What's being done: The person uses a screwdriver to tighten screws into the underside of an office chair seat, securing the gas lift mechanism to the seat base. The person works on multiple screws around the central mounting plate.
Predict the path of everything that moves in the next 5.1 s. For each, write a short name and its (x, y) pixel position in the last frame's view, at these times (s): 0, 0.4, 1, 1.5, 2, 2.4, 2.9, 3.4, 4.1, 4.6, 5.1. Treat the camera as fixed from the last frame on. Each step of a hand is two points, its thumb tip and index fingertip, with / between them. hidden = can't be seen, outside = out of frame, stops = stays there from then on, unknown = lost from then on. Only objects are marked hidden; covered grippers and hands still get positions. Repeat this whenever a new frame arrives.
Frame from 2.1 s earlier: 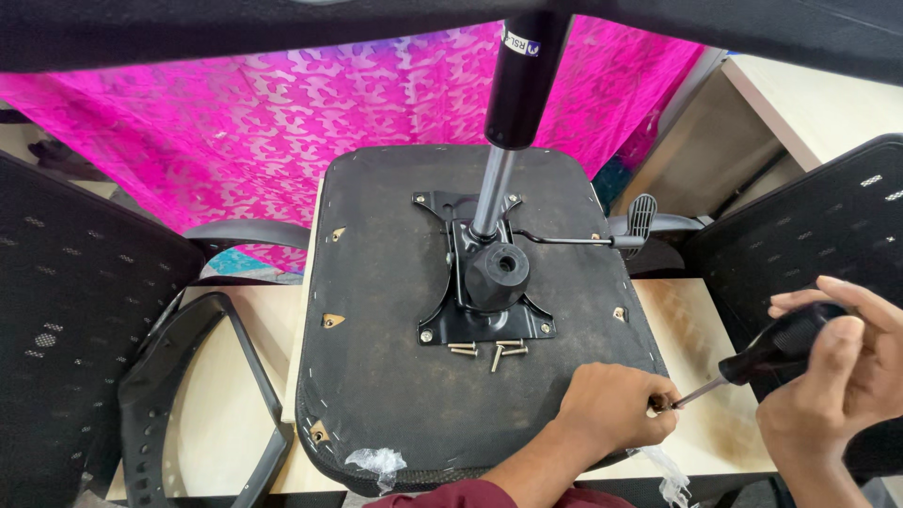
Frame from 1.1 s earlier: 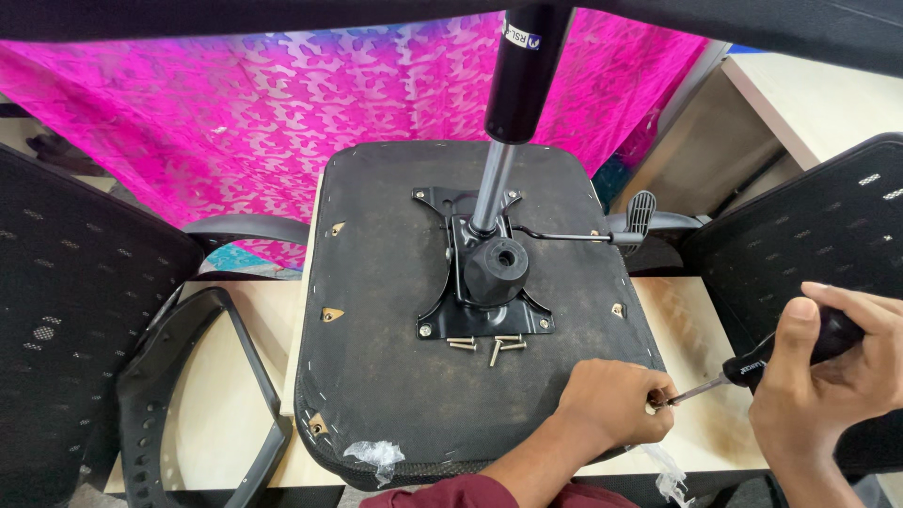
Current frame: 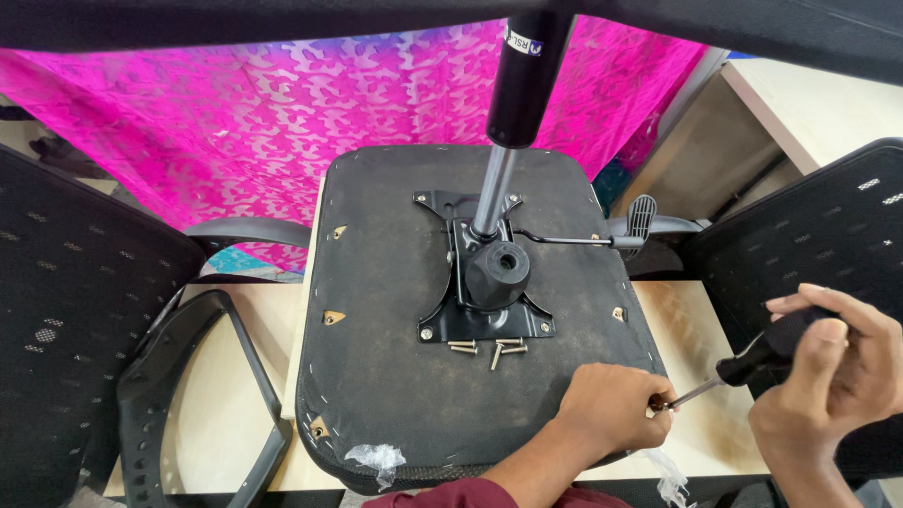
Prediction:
left hand: (666, 419)/(668, 410) (664, 419)/(669, 408) (671, 422)/(666, 410) (671, 415)/(667, 409) (674, 419)/(663, 408) (674, 416)/(671, 410) (679, 427)/(661, 405) (685, 427)/(676, 393) (748, 388)/(730, 353) (756, 392)/(739, 342) (760, 391)/(739, 341)
right hand: (820, 310)/(803, 298) (804, 309)/(804, 301) (796, 309)/(803, 296) (806, 313)/(811, 307) (804, 312)/(807, 307) (803, 312)/(815, 306) (824, 345)/(811, 328) (814, 320)/(813, 307) (826, 321)/(810, 301) (812, 320)/(811, 298) (793, 302)/(801, 284)

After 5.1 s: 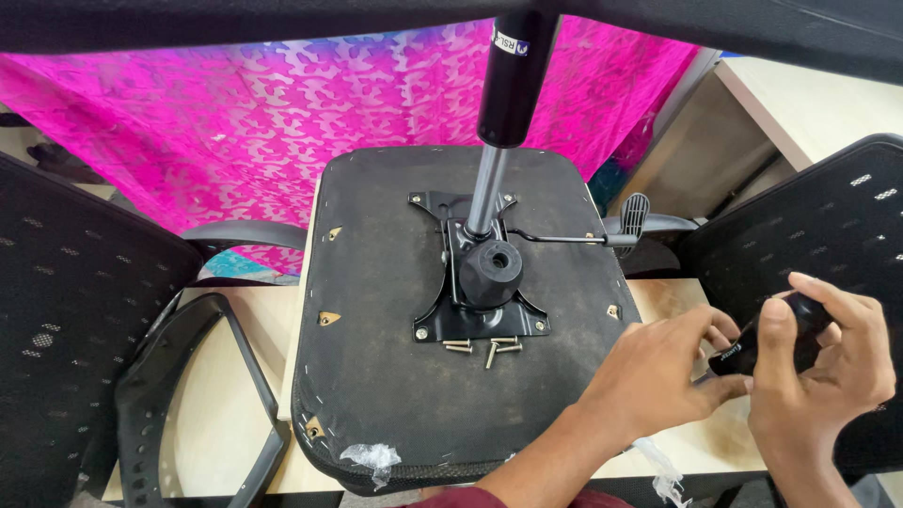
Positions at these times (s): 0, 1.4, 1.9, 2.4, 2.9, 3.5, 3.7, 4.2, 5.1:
left hand: (755, 386)/(734, 337) (744, 371)/(734, 337) (747, 382)/(737, 335) (746, 385)/(732, 340) (743, 380)/(733, 340) stops
right hand: (787, 297)/(795, 280) (807, 312)/(786, 281) (796, 308)/(790, 280) (771, 304)/(786, 286) (775, 301)/(785, 281) (771, 295)/(781, 279) (787, 307)/(777, 280) (765, 299)/(776, 277) (758, 299)/(773, 285)

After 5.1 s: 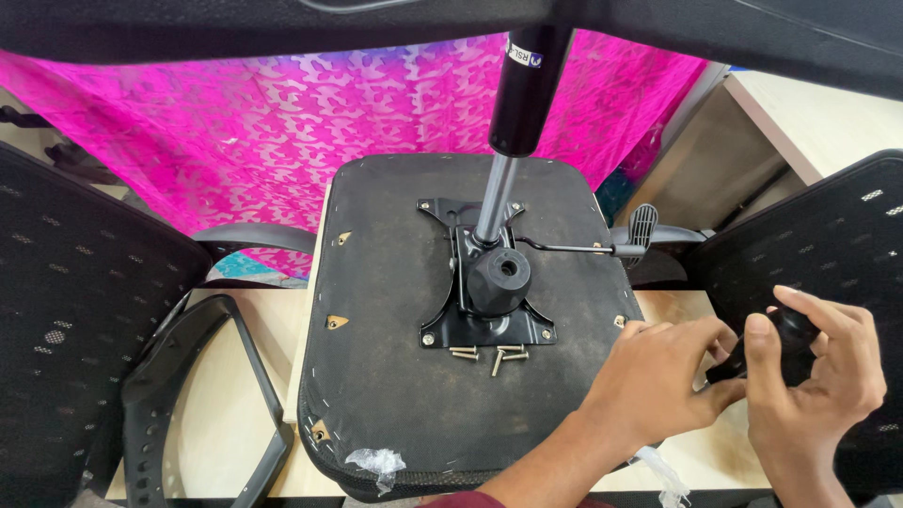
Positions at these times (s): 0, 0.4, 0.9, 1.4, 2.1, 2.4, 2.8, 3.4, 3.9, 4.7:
right hand: (766, 310)/(781, 296) (761, 319)/(780, 304) (781, 322)/(781, 307) (778, 327)/(780, 301) (792, 326)/(783, 289) (761, 313)/(777, 290) (764, 311)/(770, 289) (764, 314)/(766, 294) (753, 316)/(773, 298) (766, 309)/(776, 294)

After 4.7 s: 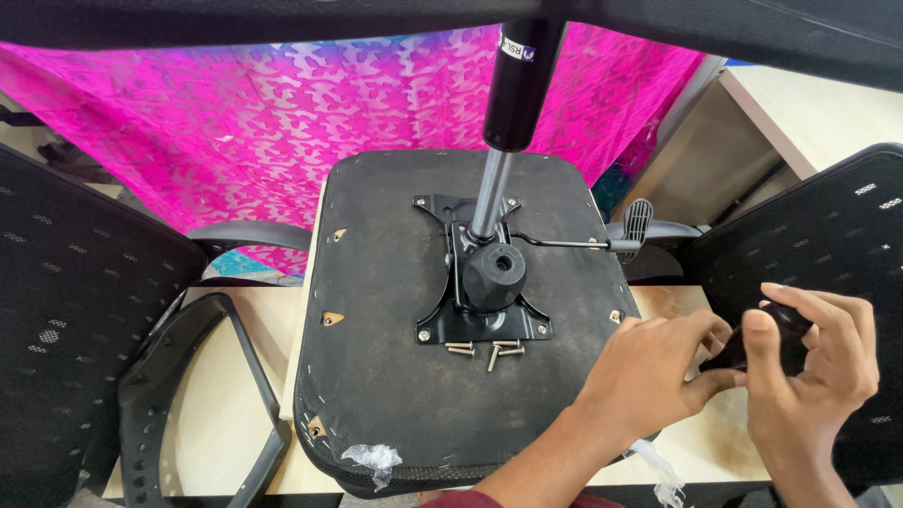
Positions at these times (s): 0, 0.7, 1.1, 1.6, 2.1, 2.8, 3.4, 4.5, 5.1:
left hand: (749, 380)/(727, 339) (744, 387)/(722, 342) (747, 381)/(727, 342) (741, 377)/(730, 337) (736, 380)/(729, 314) (736, 384)/(729, 326) (743, 380)/(722, 339) (738, 377)/(716, 342) (734, 381)/(714, 331)
right hand: (762, 302)/(771, 287) (759, 315)/(773, 296) (752, 309)/(769, 290) (762, 307)/(768, 279) (759, 310)/(764, 277) (782, 320)/(774, 279) (749, 309)/(762, 288) (746, 303)/(754, 281) (760, 310)/(757, 285)

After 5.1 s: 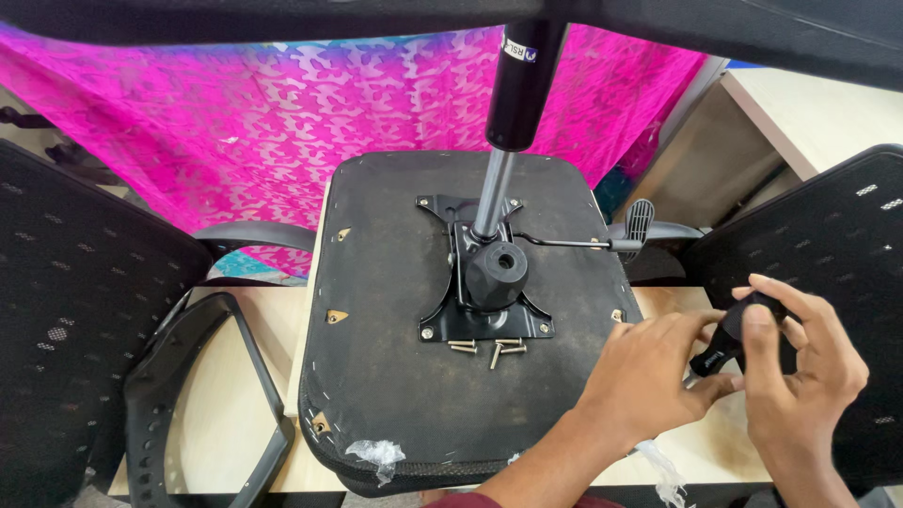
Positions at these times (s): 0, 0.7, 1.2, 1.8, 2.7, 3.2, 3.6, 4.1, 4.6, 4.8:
left hand: (733, 381)/(714, 332) (740, 385)/(728, 326) (740, 383)/(709, 340) (739, 382)/(722, 326) (743, 386)/(717, 347) (746, 379)/(729, 342) (746, 377)/(728, 341) (747, 381)/(729, 330) (747, 383)/(720, 338) (748, 380)/(723, 353)
right hand: (759, 310)/(757, 286) (776, 316)/(763, 286) (738, 313)/(755, 292) (765, 322)/(752, 295) (758, 309)/(762, 295) (781, 314)/(771, 285) (793, 323)/(770, 294) (784, 324)/(777, 297) (761, 316)/(770, 298) (770, 309)/(770, 290)

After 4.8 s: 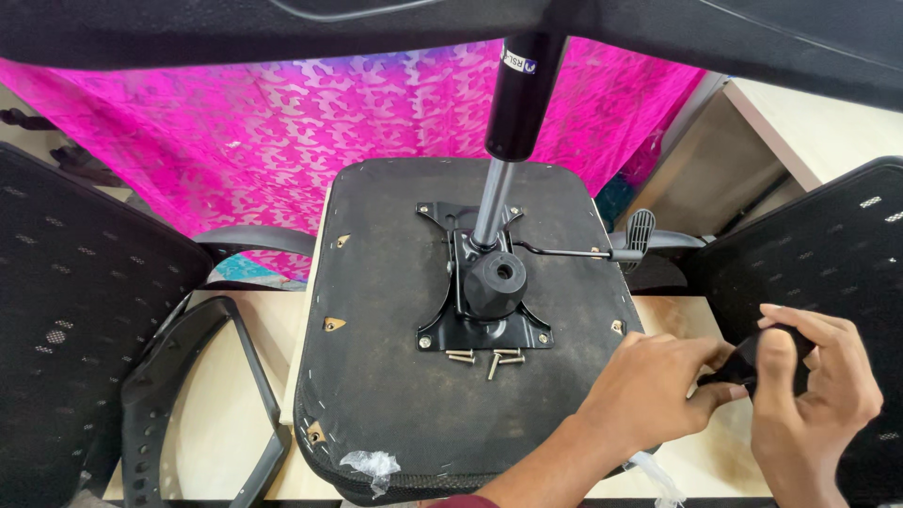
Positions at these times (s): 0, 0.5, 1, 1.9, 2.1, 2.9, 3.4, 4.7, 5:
left hand: (751, 394)/(726, 365) (746, 397)/(724, 372) (750, 400)/(733, 367) (754, 406)/(727, 367) (752, 407)/(729, 368) (745, 414)/(734, 369) (742, 406)/(727, 372) stops
right hand: (775, 322)/(774, 303) (782, 330)/(779, 314) (780, 336)/(783, 327) (777, 336)/(784, 332) (802, 337)/(790, 320) (801, 341)/(794, 332) (816, 346)/(784, 327) (801, 351)/(786, 343) (773, 343)/(775, 345)

